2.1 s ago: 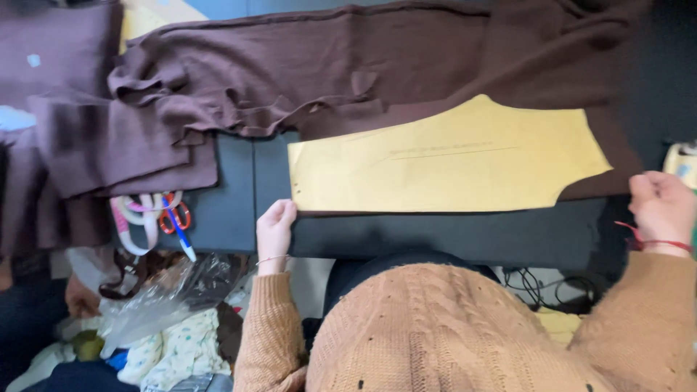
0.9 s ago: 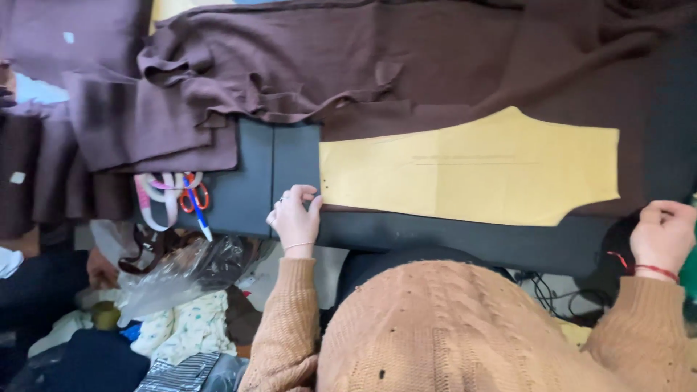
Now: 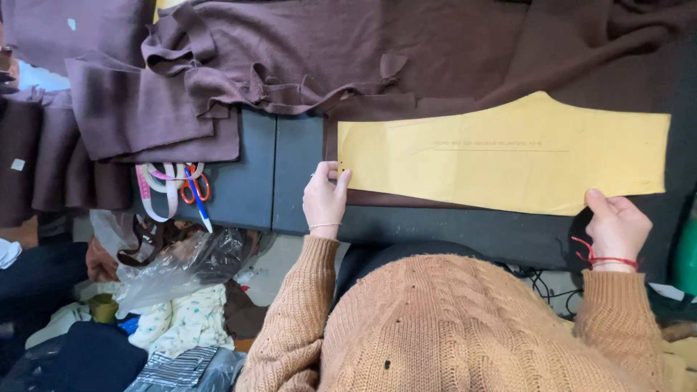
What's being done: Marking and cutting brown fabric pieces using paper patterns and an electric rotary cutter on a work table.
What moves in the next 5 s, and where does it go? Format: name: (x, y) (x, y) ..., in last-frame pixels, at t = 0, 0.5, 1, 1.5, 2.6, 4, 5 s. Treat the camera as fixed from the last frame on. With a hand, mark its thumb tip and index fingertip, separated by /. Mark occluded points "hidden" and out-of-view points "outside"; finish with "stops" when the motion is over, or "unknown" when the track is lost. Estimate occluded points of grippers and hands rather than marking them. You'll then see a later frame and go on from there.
long yellow trouser pattern: (503, 156) (496, 153) (511, 153) (520, 150) (515, 149) outside outside
left hand: (346, 174)/(338, 170) (341, 167)/(333, 171) (344, 170)/(333, 174) (344, 168)/(334, 172) (345, 167)/(334, 172) (587, 325)/(585, 304) (510, 304)/(523, 304)
right hand: (595, 193)/(595, 201) (582, 197)/(586, 207) (571, 197)/(580, 205) (574, 194)/(579, 204) (574, 192)/(580, 203) (524, 308)/(534, 292) (503, 358)/(504, 358)

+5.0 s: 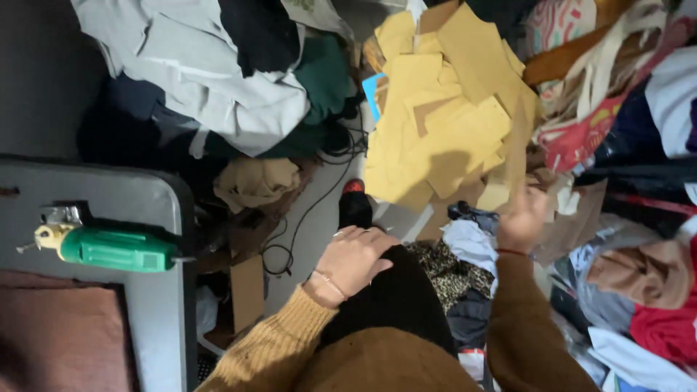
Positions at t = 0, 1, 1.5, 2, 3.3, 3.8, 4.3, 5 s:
long yellow trouser pattern: (518, 152) (426, 113) stops
small blue chalk: hidden (429, 275) (380, 286) (364, 286) (376, 299) (371, 300) stops
left hand: (387, 266)/(392, 245) (425, 297)/(417, 265) (398, 305)/(376, 282) (381, 301)/(354, 277) (385, 311)/(365, 283) (382, 311)/(362, 283) (385, 313)/(365, 284) (384, 318)/(364, 288)
right hand: (517, 193)/(521, 187) (431, 257)/(424, 232) (386, 271)/(372, 249) (365, 272)/(348, 262) (376, 288)/(372, 269) (374, 291)/(370, 269) (373, 296)/(370, 274) (375, 299)/(370, 274)

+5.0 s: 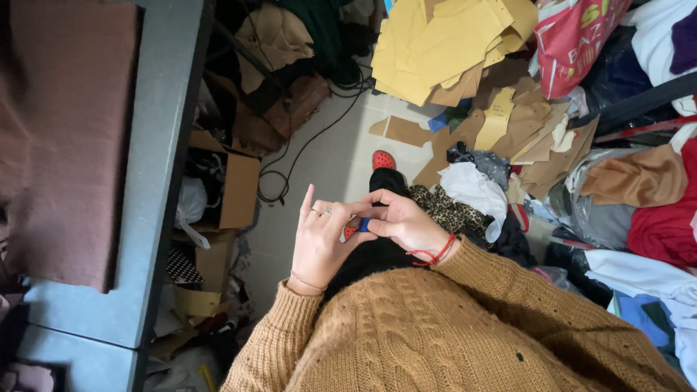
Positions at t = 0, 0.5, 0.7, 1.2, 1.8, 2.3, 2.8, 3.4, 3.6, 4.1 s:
small blue chalk: (364, 224) (364, 227) (362, 226) (363, 224) (364, 221) (369, 224) (373, 246) (396, 275) stops
left hand: (375, 237)/(365, 204) (374, 238)/(368, 207) (371, 238)/(366, 205) (373, 236)/(368, 205) (375, 235)/(372, 203) (374, 244)/(374, 212) (368, 258)/(377, 239) (388, 285)/(401, 273) (388, 288)/(401, 278) (383, 281)/(399, 275)
right hand: (365, 222)/(360, 200) (367, 220)/(360, 201) (365, 223)/(360, 205) (367, 222)/(362, 204) (370, 221)/(368, 202) (372, 225)/(367, 203) (389, 225)/(375, 199) (409, 243)/(395, 212) (412, 250)/(395, 218) (410, 243)/(396, 215)

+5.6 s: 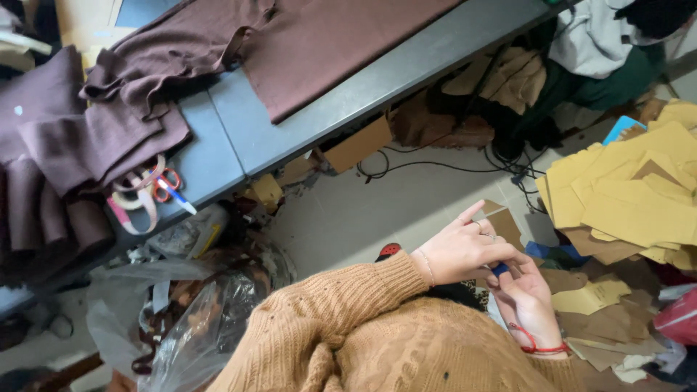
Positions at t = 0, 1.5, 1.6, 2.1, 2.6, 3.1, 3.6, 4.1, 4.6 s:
long yellow trouser pattern: (643, 211) (643, 211) (643, 211) (584, 217) (586, 190) (609, 230) hidden hidden hidden
small blue chalk: (499, 269) (403, 88) stops
stack of yellow and brown paper patterns: (629, 183) (629, 183) (629, 183) (602, 205) (579, 205) (624, 205) (640, 204) (650, 206) (662, 221)
left hand: (488, 279)/(517, 254) (469, 231)/(468, 227) (477, 240)/(479, 233) (501, 213)/(488, 201) (492, 214)/(487, 211) (574, 237)/(563, 237) (580, 234)/(586, 230) (622, 250)/(631, 246) (579, 229)/(585, 221)
right hand: (501, 277)/(501, 252) (541, 242)/(543, 243) (548, 247)/(556, 249) (596, 258)/(624, 258) (613, 274)/(620, 282) (600, 257)/(615, 268) (623, 254)/(627, 257) (625, 245)/(632, 245) (653, 248)/(660, 250)

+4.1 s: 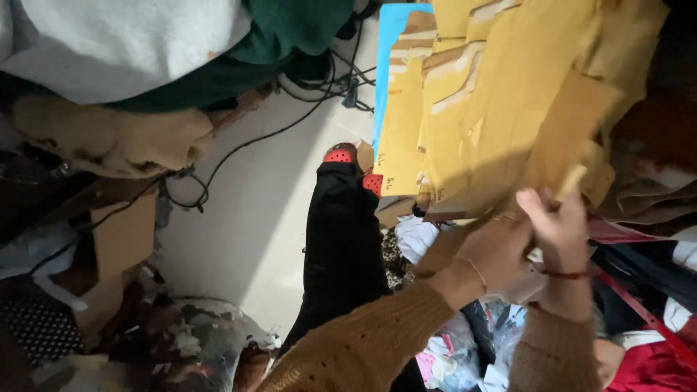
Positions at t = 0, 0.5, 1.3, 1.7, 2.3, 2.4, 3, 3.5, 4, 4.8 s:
yellow trouser pattern with curved notch: (506, 120) (506, 120) (520, 86) (530, 92) (346, 274) (336, 375) outside outside outside outside
stack of yellow and brown paper patterns: (572, 147) (592, 152) (601, 146) (590, 145) (513, 157) (513, 157) hidden hidden hidden hidden
left hand: (527, 252)/(538, 216) (450, 161)/(454, 140) (507, 149)/(509, 123) (494, 132)/(491, 128) (326, 341)/(326, 336) outside outside outside outside outside
right hand: (526, 198)/(536, 179) (570, 182)/(579, 171) (572, 176)/(580, 160) (564, 178)/(573, 163) (451, 219)/(455, 181) (439, 260)/(439, 207) outside outside outside unknown

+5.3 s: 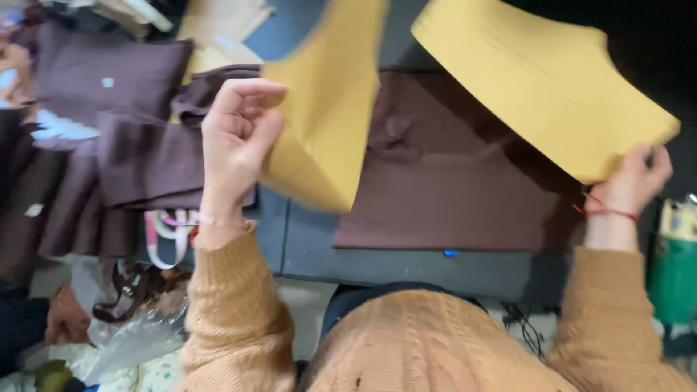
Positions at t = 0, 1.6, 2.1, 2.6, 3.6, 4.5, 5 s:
yellow trouser pattern with curved notch: (325, 109) (451, 180) (451, 180) (451, 180) (445, 187) stops
small blue chalk: (450, 254) (450, 254) (450, 254) (450, 254) (450, 254) (449, 238) (498, 141)
large brown fabric: (446, 163) (425, 111) (419, 122) (416, 107) (421, 119) stops
left hand: (279, 122)/(277, 91) (351, 157)/(354, 144) (335, 156)/(325, 151) (327, 147)/(324, 122) (339, 206)/(335, 206) (446, 195)/(453, 188) (481, 215)/(476, 155)
right hand: (644, 148)/(657, 146) (537, 138)/(517, 120) (597, 110)/(594, 96) (579, 110)/(596, 93) (535, 203)/(547, 198) (441, 247)/(442, 239) (486, 151)/(488, 141)

